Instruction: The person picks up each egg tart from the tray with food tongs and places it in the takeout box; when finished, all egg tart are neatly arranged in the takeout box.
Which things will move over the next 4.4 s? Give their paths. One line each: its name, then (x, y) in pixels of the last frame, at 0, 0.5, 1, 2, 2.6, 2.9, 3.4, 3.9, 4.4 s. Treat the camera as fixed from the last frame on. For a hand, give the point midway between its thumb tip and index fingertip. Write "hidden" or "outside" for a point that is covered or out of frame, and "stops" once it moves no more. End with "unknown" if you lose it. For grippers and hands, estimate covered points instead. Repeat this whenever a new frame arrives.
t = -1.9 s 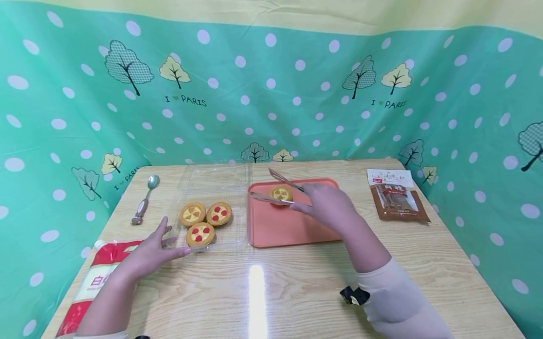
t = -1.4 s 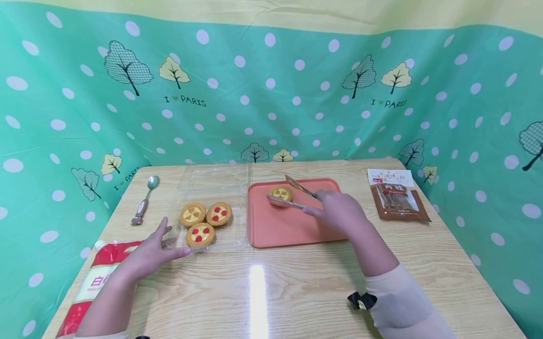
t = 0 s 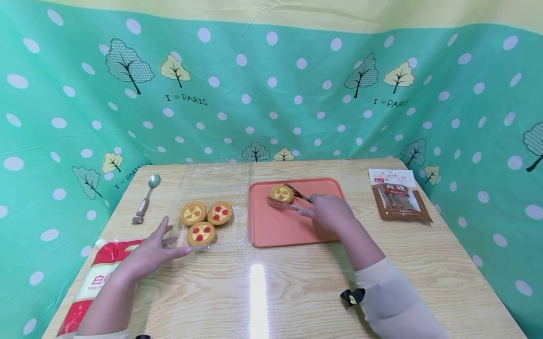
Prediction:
metal food tongs: (299, 201) (298, 200) (299, 201) (296, 197) (283, 195) (272, 204) (257, 220) (251, 227) (249, 229)
egg tart with yellow fruit pieces: (282, 195) (282, 195) (282, 196) (279, 191) (264, 188) (251, 196) (235, 215) (230, 224) (228, 227)
right hand: (303, 209) (303, 208) (304, 209) (303, 206) (292, 207) (281, 211) (267, 226) (259, 233) (256, 235)

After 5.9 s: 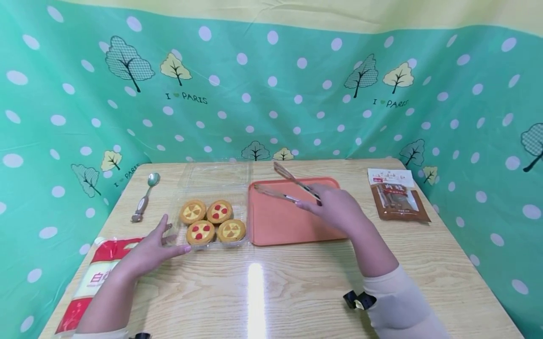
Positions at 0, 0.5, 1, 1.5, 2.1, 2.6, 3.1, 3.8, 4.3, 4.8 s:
metal food tongs: (292, 188) (330, 181) (357, 185) (362, 194) (362, 204) (362, 208) (363, 212) stops
right hand: (299, 197) (338, 187) (364, 191) (370, 201) (368, 212) (365, 214) (364, 192) (309, 166) (260, 182) (245, 192)

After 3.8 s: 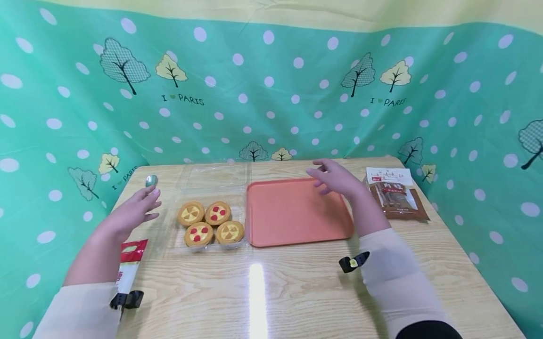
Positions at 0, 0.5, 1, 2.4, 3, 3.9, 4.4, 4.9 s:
clear plastic takeout box: (210, 213) (210, 213) (210, 213) (207, 209) (205, 211) (204, 218) stops
left hand: (151, 189) (163, 194) (169, 198) (165, 197) (157, 188) (154, 210) (155, 233) (154, 255)
right hand: (306, 166) (258, 183) (243, 193) (242, 193) (241, 194) (243, 199) (244, 215) (242, 233)

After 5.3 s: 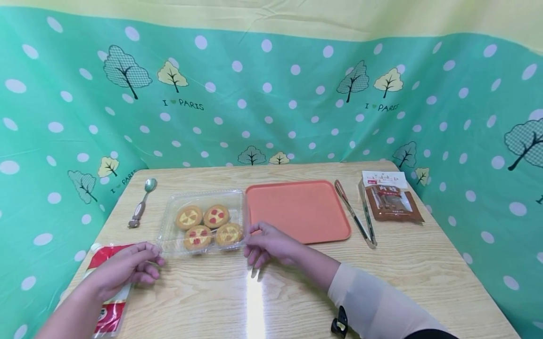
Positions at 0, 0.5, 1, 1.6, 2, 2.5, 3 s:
right hand: (240, 241) (239, 245) (238, 251) (239, 253) stops

